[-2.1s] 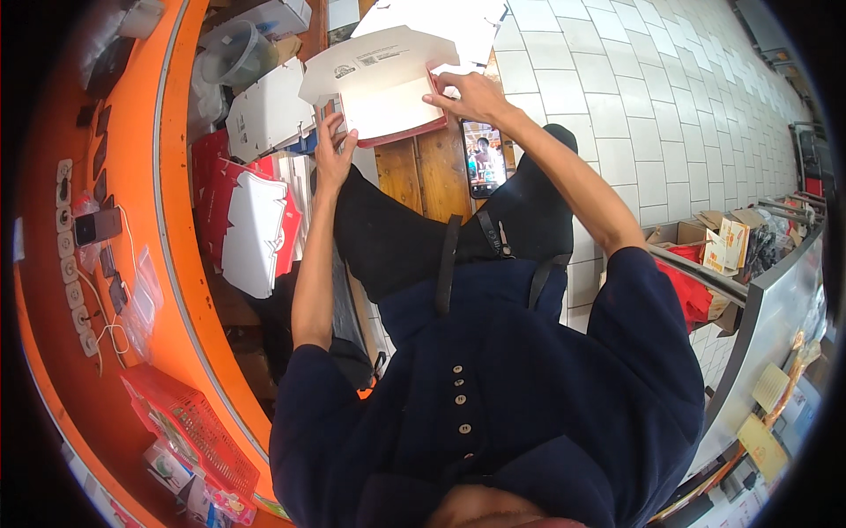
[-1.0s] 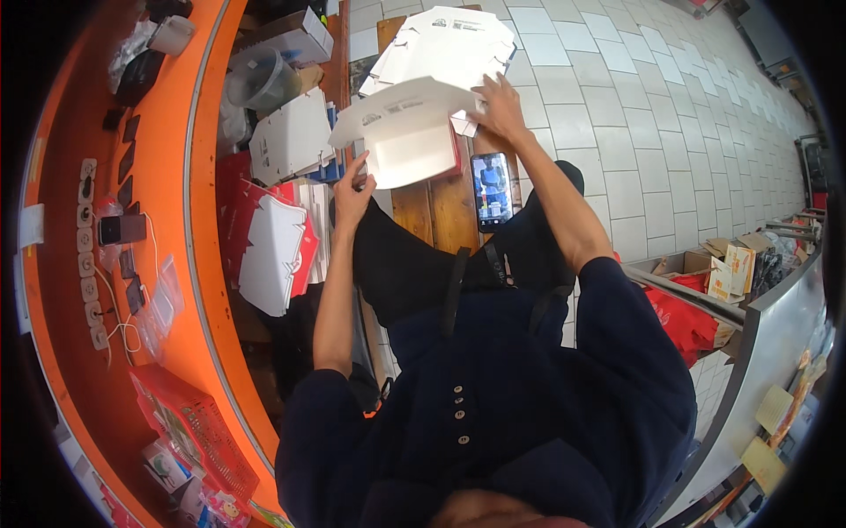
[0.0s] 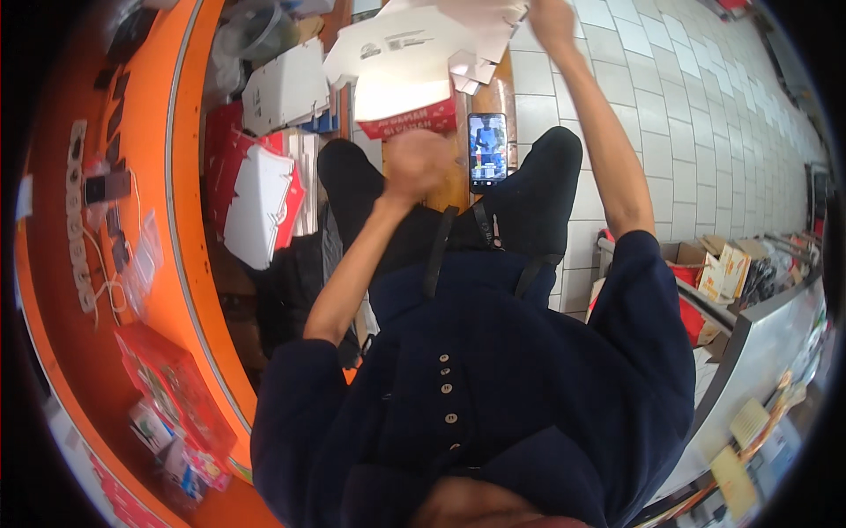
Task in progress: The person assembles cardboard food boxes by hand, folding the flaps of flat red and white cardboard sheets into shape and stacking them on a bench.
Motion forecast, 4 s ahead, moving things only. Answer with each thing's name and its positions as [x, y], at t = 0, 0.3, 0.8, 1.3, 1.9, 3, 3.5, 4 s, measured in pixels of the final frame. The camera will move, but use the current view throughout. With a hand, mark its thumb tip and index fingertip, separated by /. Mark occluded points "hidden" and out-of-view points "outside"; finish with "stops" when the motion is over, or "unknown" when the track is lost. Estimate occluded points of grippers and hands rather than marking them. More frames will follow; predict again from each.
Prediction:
red and white cardboard food box: [469, 16] [579, 11] [602, 179] [594, 160] [636, 203] [600, 181] [623, 199] [630, 184]
left hand: [448, 155]/[444, 144] [510, 156]/[496, 124] [618, 160]/[625, 156] [631, 186]/[629, 136] [634, 236]/[646, 203] [625, 252]/[642, 245] [636, 234]/[654, 205] [627, 188]/[620, 131]
right hand: outside [636, 35]/[629, 27] [569, 212]/[615, 170] [558, 211]/[576, 184] [657, 211]/[647, 189] [701, 235]/[692, 218] [679, 218]/[669, 200] [679, 210]/[677, 199]

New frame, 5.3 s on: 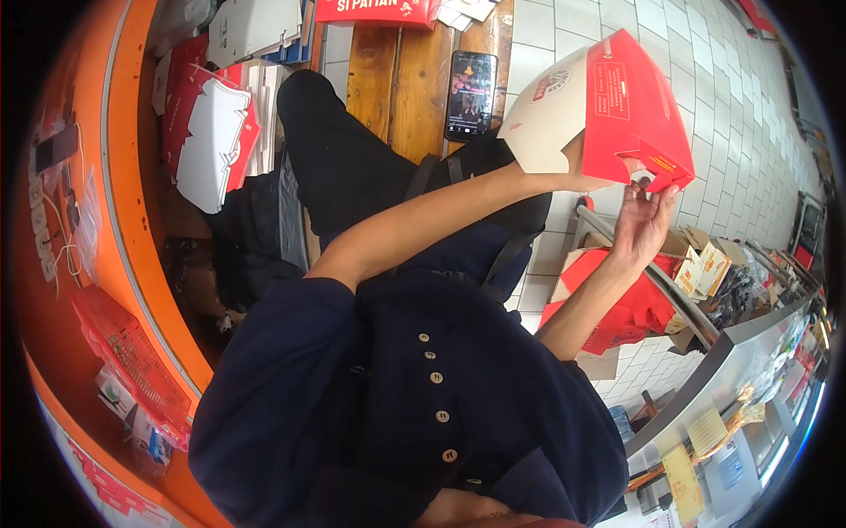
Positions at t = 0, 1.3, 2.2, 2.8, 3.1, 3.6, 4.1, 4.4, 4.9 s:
red and white cardboard food box: outside outside outside outside outside [356, 9] [367, 38] [374, 58] [377, 63]
red and white cardboard food box: [377, 9] [377, 9] [377, 9] [377, 9] [377, 9] [376, 39] [369, 56] [366, 68] [375, 70]
red and white cardboard food box: [615, 119] [651, 136] [678, 148] outside outside outside [384, 15] [372, 13] [372, 14]
left hand: [636, 170]/[635, 148] [643, 220]/[668, 207] [650, 167]/[658, 112] outside outside [358, 38]/[336, 12] [350, 74]/[343, 47] [344, 64]/[315, 22] [330, 61]/[317, 42]
right hand: [678, 190]/[668, 189] [707, 203]/[690, 171] [692, 185]/[678, 175] outside outside [517, 32]/outside [437, 59]/outside [427, 50]/outside [420, 52]/outside

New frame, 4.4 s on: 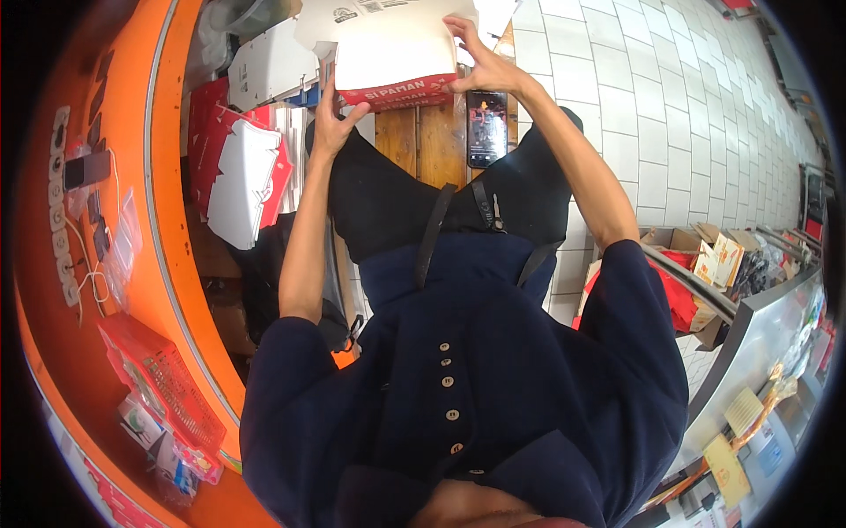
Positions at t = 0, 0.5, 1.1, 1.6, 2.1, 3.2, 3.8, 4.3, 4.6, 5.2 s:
red and white cardboard food box: [399, 96] [402, 100] hidden hidden hidden hidden hidden hidden hidden [398, 20]
red and white cardboard food box: [402, 104] [405, 108] hidden hidden hidden hidden [417, 104] [410, 86] [406, 74] [396, 50]
red and white cardboard food box: hidden hidden hidden hidden hidden outside outside outside outside [632, 94]
left hand: [373, 103]/[341, 65] [358, 101]/[343, 84] [357, 115]/[350, 108] [359, 110]/[348, 110] [355, 96]/[340, 68] [354, 81]/[339, 69] [355, 87]/[340, 73] [380, 98]/[372, 80] [433, 122]/[427, 104] [615, 120]/[605, 89]
right hand: [445, 87]/[445, 19] [439, 89]/[445, 25] [454, 95]/[453, 69] [454, 96]/[450, 80] [443, 99]/[458, 84] [475, 37]/[499, 13] [474, 38]/[478, 27] outside outside [621, 165]/[637, 152]

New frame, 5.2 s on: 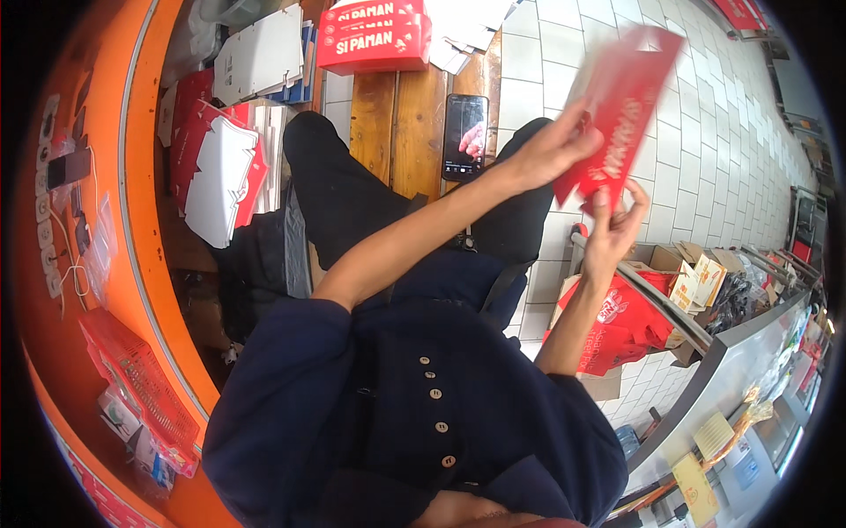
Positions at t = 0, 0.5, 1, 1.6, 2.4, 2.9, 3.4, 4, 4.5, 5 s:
red and white cardboard food box: [617, 116] [616, 196] [633, 221] [618, 203] [606, 180] [631, 188] [621, 181] [585, 153] [588, 166] [634, 178]
left hand: [596, 143]/[590, 106] [615, 212]/[638, 166] [619, 251]/[638, 217] [625, 238]/[643, 213] [623, 244]/[653, 209] [624, 203]/[612, 117] [606, 171]/[591, 131] [600, 205]/[600, 186] [615, 224]/[613, 211] [627, 234]/[624, 249]
right hand: [599, 188]/[618, 174] [623, 241]/[626, 203] [654, 232]/[641, 203] [663, 232]/[649, 207] [665, 229]/[652, 197] [661, 208]/[673, 202] [632, 206]/[646, 198] [684, 232]/[659, 211] [660, 215]/[648, 198] [670, 205]/[667, 192]

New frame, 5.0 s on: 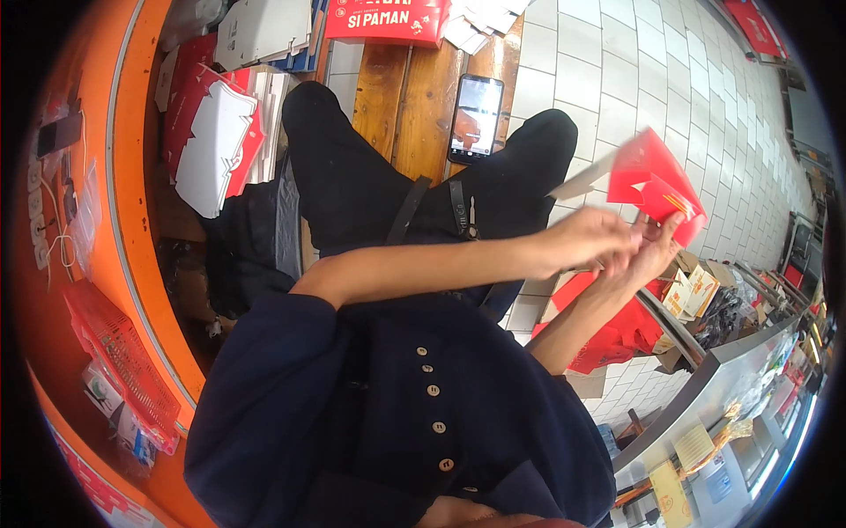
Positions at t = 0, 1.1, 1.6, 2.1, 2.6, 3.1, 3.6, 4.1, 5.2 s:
red and white cardboard food box: [386, 4] [386, 4] [386, 4] [386, 4] [386, 4] [386, 4] [386, 4] [379, 47] hidden
red and white cardboard food box: [386, 25] [386, 25] [386, 25] [386, 25] [386, 25] [386, 25] [386, 25] [374, 68] hidden
red and white cardboard food box: hidden hidden hidden hidden hidden outside outside [378, 19] hidden
red and white cardboard food box: [650, 185] [663, 230] [643, 232] [649, 236] [624, 291] [658, 127] [562, 14] [588, 27] [417, 26]
left hand: [639, 240]/[633, 255] [653, 245]/[671, 208] [642, 213]/[657, 182] [629, 250]/[657, 187] [625, 239]/[643, 205] [586, 149]/[573, 59] outside [369, 52]/[369, 13] [355, 79]/[339, 27]
right hand: [681, 216]/[678, 202] [691, 247]/[672, 210] [705, 251]/[689, 233] [690, 256]/[675, 251] [678, 273]/[692, 235] [720, 178]/[713, 153] [665, 22]/outside [646, 60]/[639, 42] [501, 27]/[496, 5]

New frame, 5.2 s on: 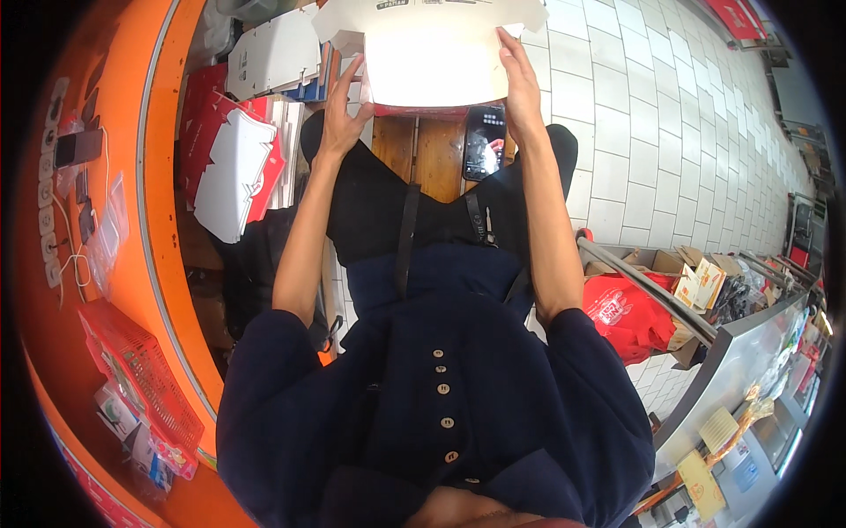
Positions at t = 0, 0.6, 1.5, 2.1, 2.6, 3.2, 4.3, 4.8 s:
red and white cardboard food box: [431, 55] [420, 71] [411, 69] [408, 73] [405, 73] [408, 73] [407, 64] [411, 72]
left hand: [379, 105]/[358, 57] [382, 116]/[364, 76] [373, 115]/[359, 94] [368, 124]/[360, 111] [365, 95]/[354, 64] [368, 82]/[349, 61] [368, 89]/[356, 71] [363, 94]/[353, 77]
right hand: [504, 53]/[498, 33] [456, 111]/[482, 42] [449, 103]/[465, 64] [463, 104]/[462, 86] [461, 71]/[458, 52] [500, 37]/[504, 31] [480, 45]/[492, 37] [477, 55]/[477, 42]

